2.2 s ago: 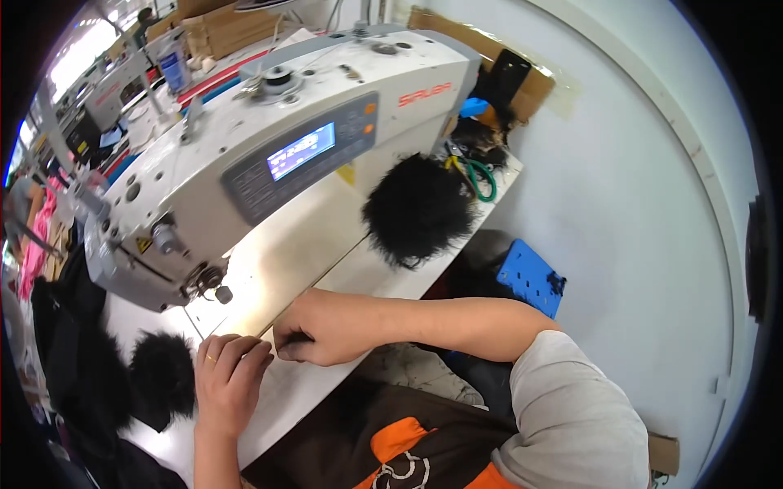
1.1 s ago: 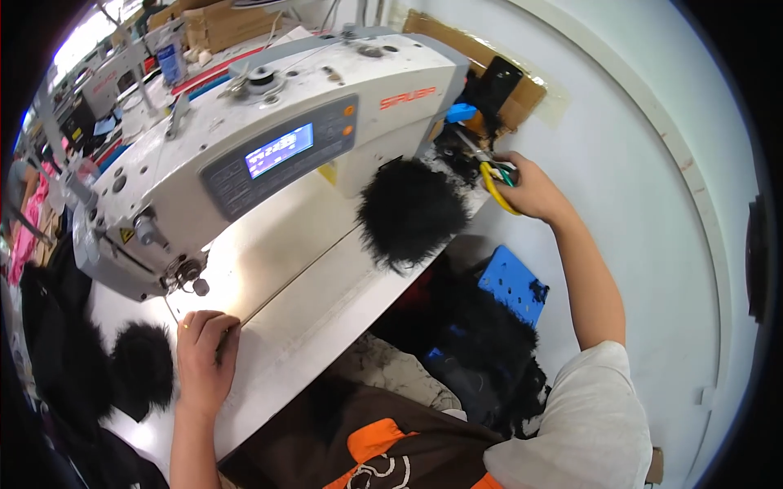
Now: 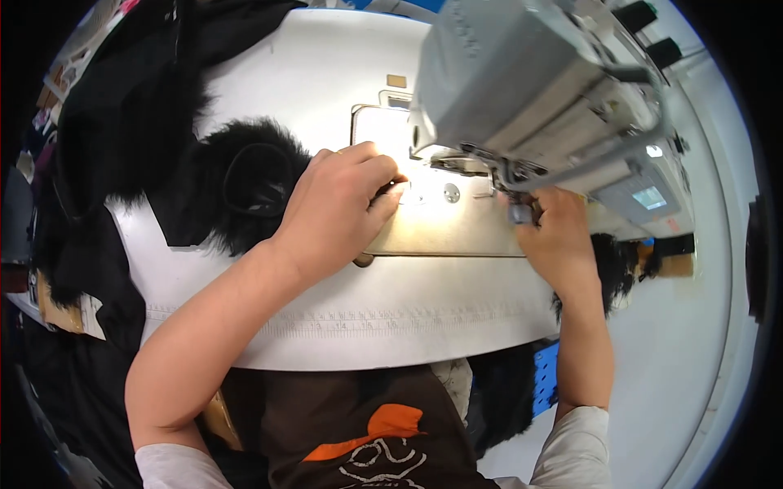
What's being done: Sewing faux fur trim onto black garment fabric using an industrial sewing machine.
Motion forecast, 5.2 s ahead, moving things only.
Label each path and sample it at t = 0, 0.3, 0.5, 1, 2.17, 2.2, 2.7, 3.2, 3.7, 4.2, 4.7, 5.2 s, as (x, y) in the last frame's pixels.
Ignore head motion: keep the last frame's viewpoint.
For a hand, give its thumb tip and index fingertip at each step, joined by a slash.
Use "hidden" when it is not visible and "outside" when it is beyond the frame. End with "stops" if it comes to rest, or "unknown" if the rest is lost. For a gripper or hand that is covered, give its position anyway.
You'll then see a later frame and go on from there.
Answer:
yellow and green handled scissors: hidden hidden hidden (545, 216) (529, 209) (532, 210) (567, 223) (549, 226) stops
black garment with fur-trimmed sleeve: (171, 196) (171, 196) (171, 196) (171, 196) (171, 196) (171, 196) (171, 196) (165, 197) (167, 189) (219, 195) (271, 125) (283, 129)
left hand: (394, 189)/(383, 184) (400, 189)/(382, 184) (393, 195)/(397, 184) (384, 191)/(387, 188) (412, 198)/(411, 187) (415, 200)/(416, 187) (391, 230)/(408, 209) (273, 219)/(274, 195) (243, 255)/(247, 238) (310, 294)/(327, 274) (350, 196)/(371, 177) (357, 227)/(376, 202)
right hand: (509, 204)/(512, 181) (459, 185)/(455, 187) (454, 189)/(454, 187) (470, 196)/(466, 194) (449, 198)/(454, 195) (453, 200)/(458, 197) (503, 198)/(499, 196) (409, 260)/(395, 233) (301, 248)/(284, 228) (386, 286)/(379, 271) (443, 225)/(449, 217) (436, 241)/(443, 235)

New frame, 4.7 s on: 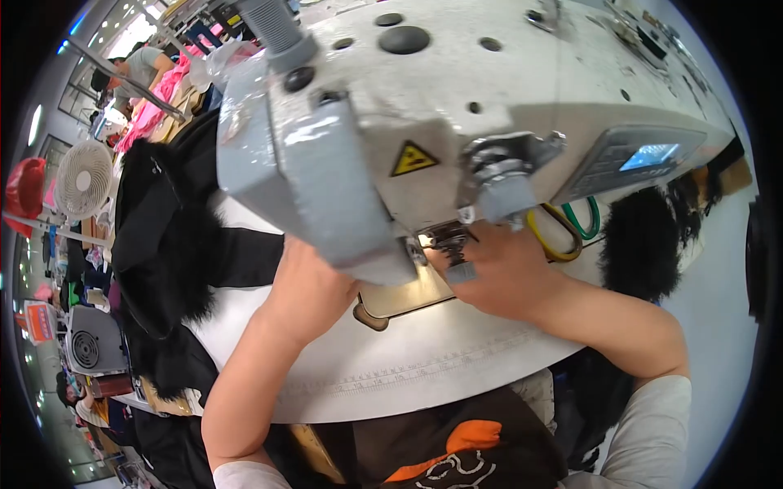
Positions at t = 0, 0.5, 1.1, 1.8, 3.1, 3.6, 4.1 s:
black garment with fur-trimmed sleeve: (251, 258) (265, 251) (266, 241) (263, 240) (254, 245) stops
left hand: (361, 262)/(372, 239) (374, 288)/(381, 262) (364, 270)/(364, 279) (367, 262)/(364, 273) (346, 277)/(365, 254) (352, 271)/(365, 254) (351, 272)/(363, 259)
right hand: (451, 260)/(453, 250) (457, 272)/(460, 265) (458, 265)/(465, 258) (459, 244)/(447, 238) (438, 271)/(418, 263) (452, 257)/(449, 247) (456, 251)/(461, 246)

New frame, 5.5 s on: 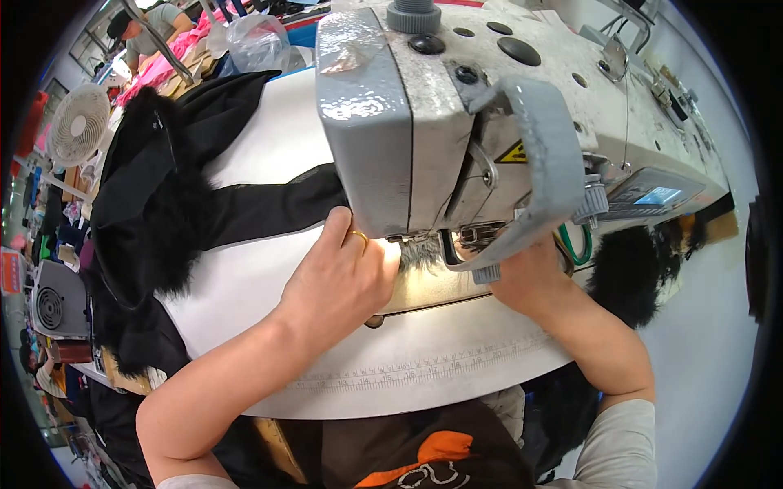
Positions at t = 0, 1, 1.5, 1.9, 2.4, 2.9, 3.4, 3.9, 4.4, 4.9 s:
left hand: (355, 266)/(356, 268) (370, 276)/(369, 264) (358, 290)/(367, 270) (342, 275)/(353, 259) (351, 268)/(353, 276) (368, 261)/(364, 269) (362, 267)/(357, 271) (368, 271)/(363, 274) (387, 319)/(393, 299) (354, 270)/(361, 260)
right hand: (478, 252)/(485, 253) (450, 274)/(438, 261) (439, 286)/(418, 274) (462, 261)/(461, 251) (473, 254)/(474, 246) (478, 251)/(480, 244) (482, 252)/(488, 254) (478, 239)/(476, 235) (433, 287)/(402, 263) (450, 259)/(456, 254)

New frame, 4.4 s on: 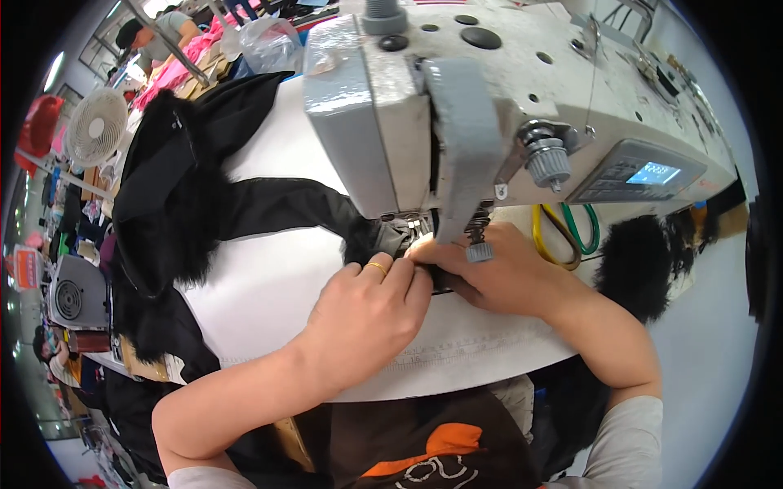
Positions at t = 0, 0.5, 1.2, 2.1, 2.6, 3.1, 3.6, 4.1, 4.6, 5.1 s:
black garment with fur-trimmed sleeve: (279, 204) (270, 201) (278, 195) (283, 194) (278, 195) (223, 222) (199, 233) (203, 232) (279, 196) (284, 199)
left hand: (396, 305)/(401, 286) (365, 258)/(372, 249) (367, 253)/(369, 258) (370, 257)/(365, 256) (381, 267)/(383, 255) (358, 272)/(369, 238) (363, 256)/(392, 245) (358, 268)/(371, 247) (372, 259)/(371, 267) (379, 262)/(370, 259)
right hand: (442, 275)/(410, 251) (458, 248)/(464, 243) (476, 244)/(480, 244) (489, 241)/(493, 247) (465, 250)/(469, 243) (442, 257)/(432, 243) (450, 263)/(431, 243) (461, 258)/(445, 243) (489, 237)/(477, 228) (499, 242)/(490, 234)

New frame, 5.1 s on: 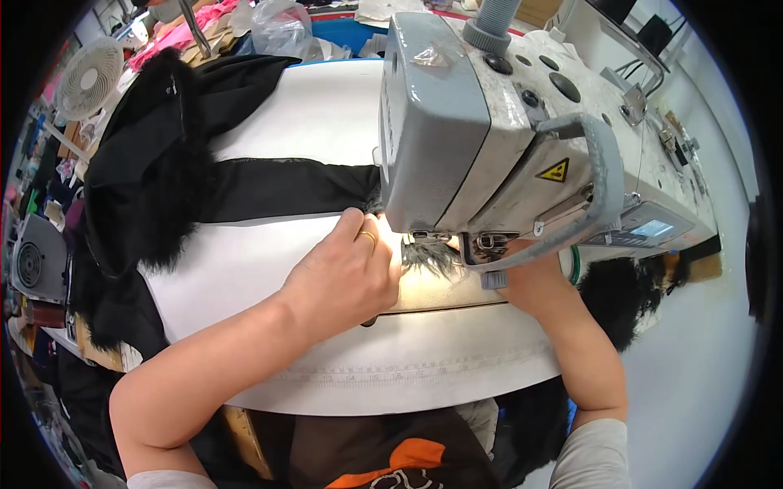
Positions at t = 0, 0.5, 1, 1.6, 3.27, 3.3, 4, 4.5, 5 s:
black garment with fur-trimmed sleeve: (272, 189) (275, 185) (229, 190) (221, 250) (219, 302) (222, 301) (224, 309) (219, 316) (222, 319)
black faux fur ring: (612, 300) (612, 300) (612, 300) (612, 300) (604, 299) (602, 297) (451, 345) (432, 328) (405, 322)
left hand: (363, 270)/(355, 267) (359, 269)/(353, 273) (310, 238)/(317, 209) (315, 408)/(311, 377) (239, 410)/(248, 397) (243, 409)/(251, 396) (243, 419)/(248, 402) (238, 425)/(247, 418) (228, 422)/(241, 417)
right hand: (484, 265)/(476, 256) (480, 269)/(468, 250) (479, 257)/(475, 248) (360, 391)/(342, 384) (617, 300)/(621, 299) (619, 299)/(621, 300) (492, 369)/(490, 358) (406, 335)/(414, 317) (357, 333)/(387, 330)

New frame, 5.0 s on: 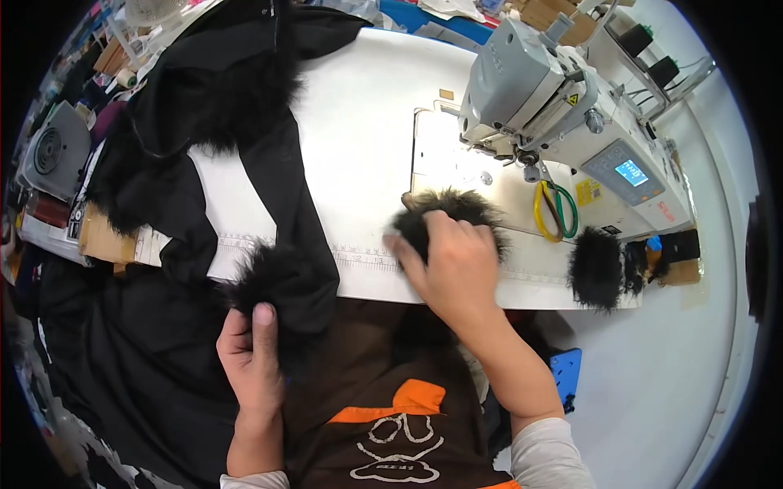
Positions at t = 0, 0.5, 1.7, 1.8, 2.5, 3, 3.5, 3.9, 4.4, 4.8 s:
black garment with fur-trimmed sleeve: (288, 196) (273, 186) (254, 156) (255, 145) (254, 161) (256, 149) (262, 152) (263, 132) (258, 136) (249, 94)
black faux fur ring: (445, 229) (447, 239) (437, 280) (456, 207) (358, 263) (353, 211) (334, 213) (320, 208) (324, 188) (316, 200)
left hand: (260, 304)/(272, 304) (226, 251)/(233, 258) (340, 177)/(330, 227) (337, 141)/(321, 209) (384, 184)/(386, 193) (321, 201)/(343, 168) (341, 225)/(342, 185) (290, 175)/(297, 147) (304, 231)/(323, 191) (317, 158)/(307, 166)
right hand: (401, 236)/(429, 236) (452, 219)/(444, 220) (443, 234)/(439, 239) (486, 164)/(473, 171) (347, 254)/(336, 244) (359, 276)/(358, 253) (340, 281)/(338, 262) (349, 269)/(352, 260) (347, 241)/(346, 220) (337, 288)/(330, 270)

